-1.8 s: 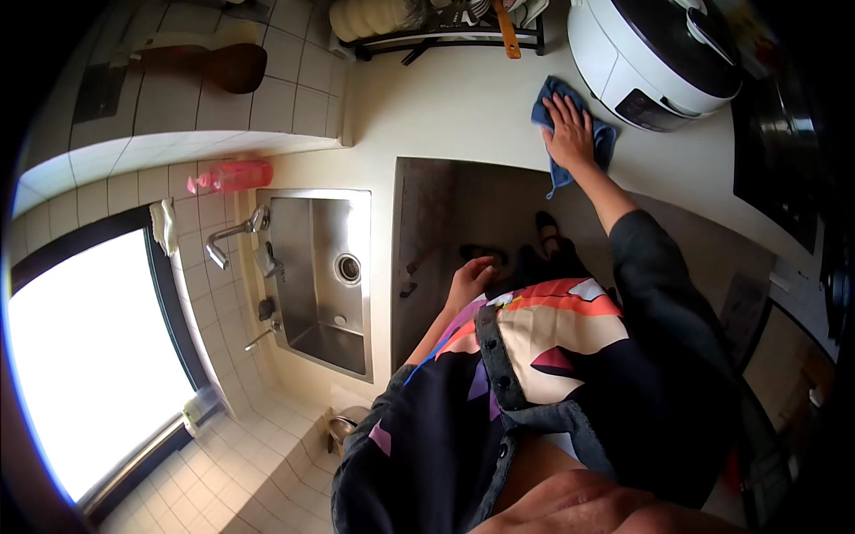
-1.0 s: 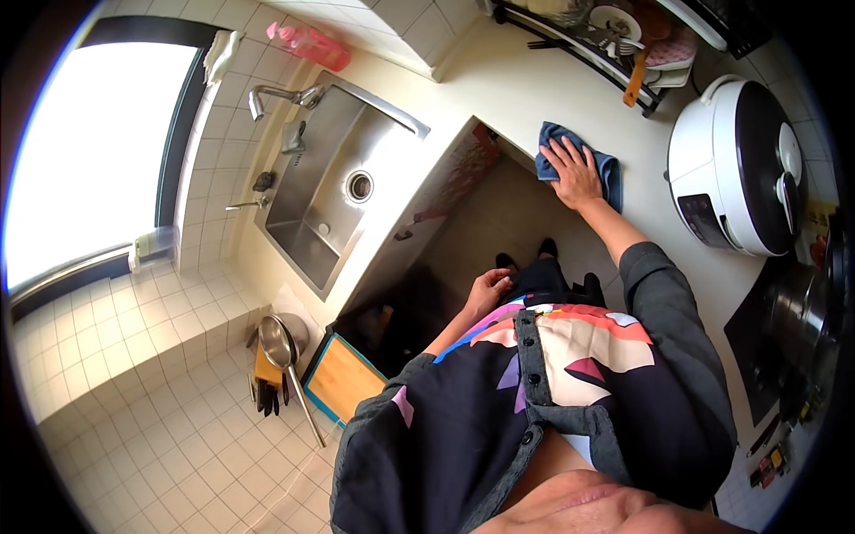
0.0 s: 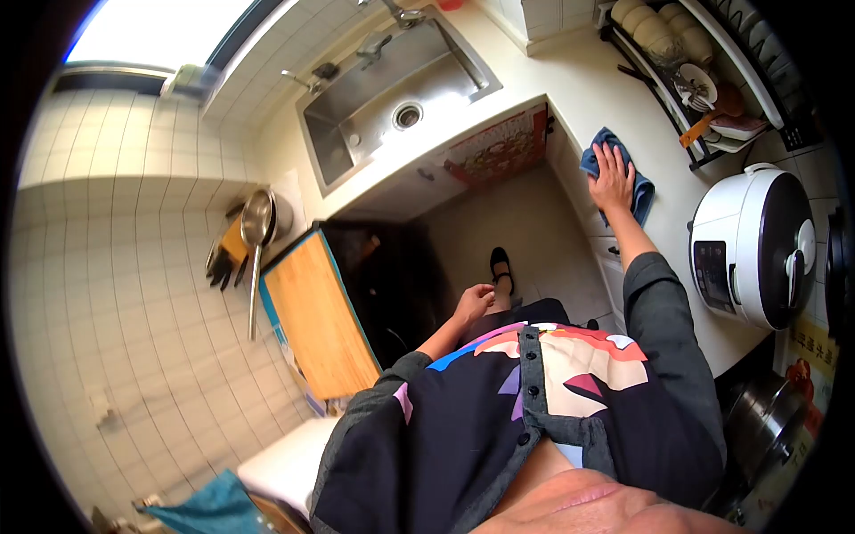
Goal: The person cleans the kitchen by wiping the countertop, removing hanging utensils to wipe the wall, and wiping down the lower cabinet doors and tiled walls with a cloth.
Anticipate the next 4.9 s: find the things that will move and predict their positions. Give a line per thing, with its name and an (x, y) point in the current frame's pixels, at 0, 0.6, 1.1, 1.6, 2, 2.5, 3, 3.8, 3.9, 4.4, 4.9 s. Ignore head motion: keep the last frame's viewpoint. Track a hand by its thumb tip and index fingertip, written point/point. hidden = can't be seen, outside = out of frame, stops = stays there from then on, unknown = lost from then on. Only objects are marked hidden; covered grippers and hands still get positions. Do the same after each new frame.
blue cleaning cloth: (617, 175) (637, 233) (633, 233) (633, 233) (634, 231) (633, 233) (632, 234) (630, 231) (629, 231) (594, 205) (472, 186)
left hand: (493, 293)/(493, 288) (504, 352)/(500, 345) (485, 373)/(483, 367) (478, 368)/(475, 362) (480, 373)/(477, 369) (475, 371)/(470, 366) (456, 387)/(444, 380) (384, 348)/(359, 344) (382, 347)/(356, 342) (381, 347)/(354, 341) (372, 341)/(359, 344)
right hand: (593, 176)/(598, 145) (621, 241)/(618, 210) (620, 236)/(615, 207) (622, 234)/(616, 204) (621, 234)/(615, 204) (620, 237)/(615, 208) (622, 233)/(615, 207) (623, 232)/(614, 207) (623, 232)/(614, 207) (592, 202)/(595, 185) (478, 172)/(464, 171)

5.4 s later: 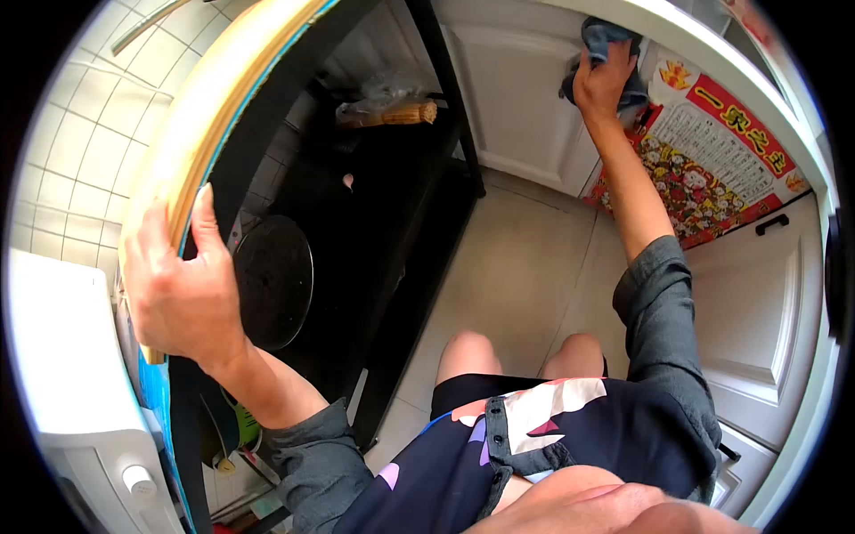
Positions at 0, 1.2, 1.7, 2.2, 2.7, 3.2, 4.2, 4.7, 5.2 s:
blue cleaning cloth: (605, 60) outside (620, 19) (766, 114) outside (774, 126) hidden hidden hidden
left hand: (197, 193)/(158, 200) (203, 186)/(162, 199) (201, 196)/(159, 198) (203, 196)/(156, 207) (203, 195)/(161, 209) (200, 194)/(155, 203) (195, 189)/(155, 198) (207, 168)/(168, 181) (211, 177)/(165, 183)
right hand: (589, 48)/(599, 33) (520, 6)/outside (605, 25)/outside (756, 113)/(730, 65) (530, 9)/outside (771, 122)/(747, 78) unknown

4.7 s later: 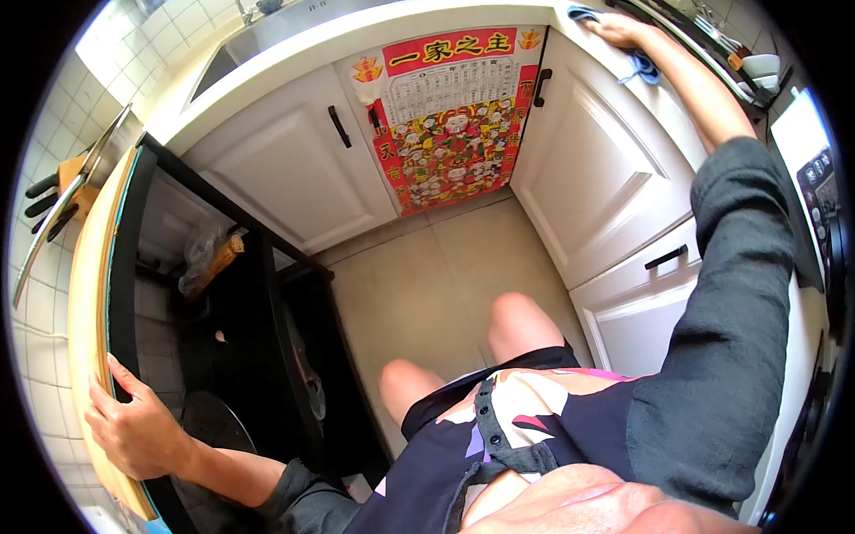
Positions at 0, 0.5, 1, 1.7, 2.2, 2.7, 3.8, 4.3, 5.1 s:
blue cleaning cloth: (620, 44) (702, 101) (629, 42) (623, 112) (632, 130) (602, 101) (632, 120) (600, 89) (453, 40)
right hand: (588, 26)/(594, 27) (665, 60)/(679, 76) (597, 25)/(604, 24) (596, 92)/(587, 71) (606, 110)/(600, 82) (576, 94)/(566, 69) (617, 93)/(609, 80) (583, 77)/(574, 72) (418, 15)/outside

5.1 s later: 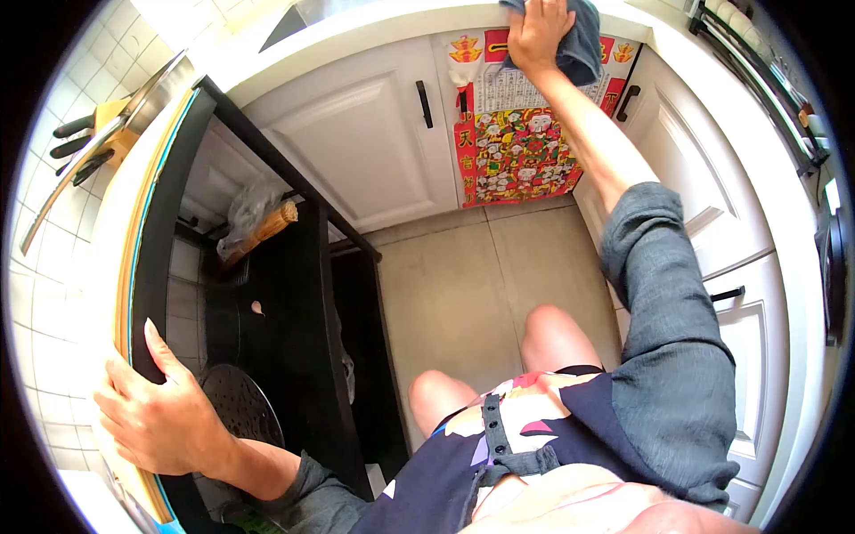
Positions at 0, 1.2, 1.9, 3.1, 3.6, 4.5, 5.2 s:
blue cleaning cloth: (564, 40) (365, 36) (314, 70) (368, 105) (323, 123) (336, 97) (385, 127)
left hand: (144, 327)/(107, 351) (144, 333)/(110, 357) (160, 356)/(111, 354) (167, 438)/(116, 442) (168, 437)/(124, 444) (165, 439)/(122, 448) (158, 439)/(121, 444)
right hand: (530, 6)/outside (326, 60)/(308, 29) (247, 95)/(222, 84) (367, 118)/(339, 119) (324, 129)/(298, 137) (330, 108)/(299, 102) (380, 136)/(354, 132)

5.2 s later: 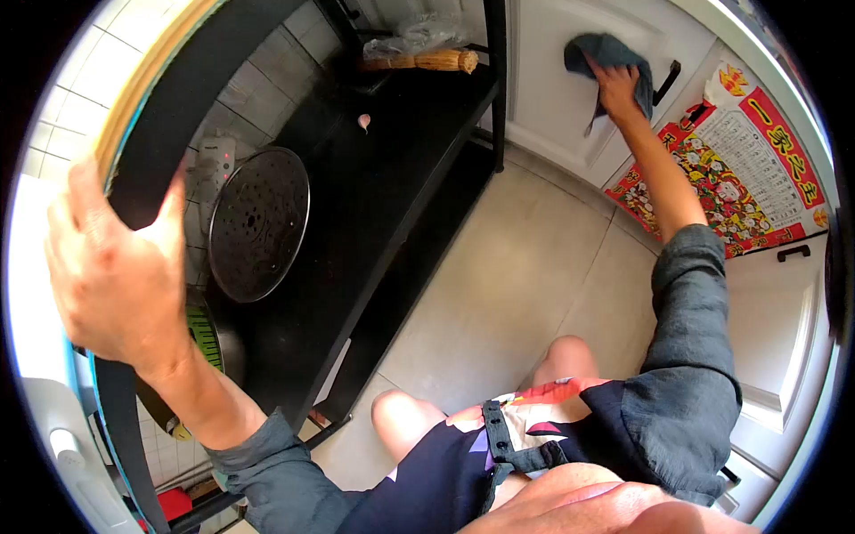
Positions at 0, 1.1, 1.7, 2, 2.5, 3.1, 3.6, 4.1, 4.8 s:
blue cleaning cloth: (612, 69) (576, 122) (534, 147) (577, 169) (586, 220) (760, 277) (753, 324) (726, 324) (715, 265)
left hand: (151, 174)/(93, 153) (156, 173)/(93, 150) (147, 150)/(89, 130) (139, 138)/(77, 119) (202, 82)/(134, 44) (236, 72)/(197, 39) (252, 102)/(194, 69) (284, 146)/(211, 121) (303, 149)/(240, 134)
right hand: (601, 73)/(581, 49) (560, 131)/(552, 123) (541, 155)/(527, 143) (569, 180)/(561, 165) (601, 216)/(602, 204) (754, 272)/(763, 253) (748, 310)/(757, 297) (715, 315)/(720, 304) (702, 266)/(711, 255)

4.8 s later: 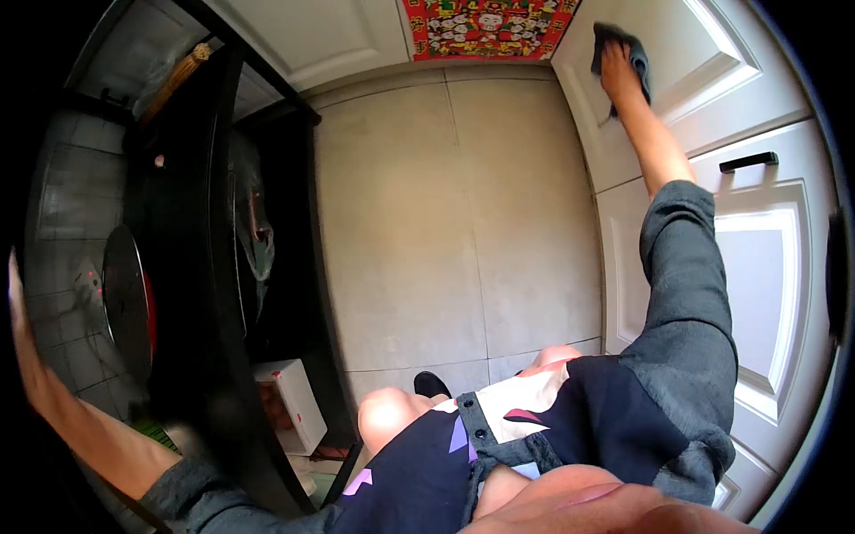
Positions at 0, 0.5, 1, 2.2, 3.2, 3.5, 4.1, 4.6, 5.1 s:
blue cleaning cloth: (623, 60) (637, 64) (614, 143) (802, 150) (783, 365) (795, 278) (736, 338) (707, 236) (660, 232)
right hand: (607, 70)/(610, 53) (625, 71)/(623, 52) (603, 158)/(607, 149) (797, 140)/(791, 109) (781, 354)/(798, 317) (786, 266)/(795, 222) (722, 334)/(733, 302) (688, 223)/(687, 196) (640, 234)/(641, 212)

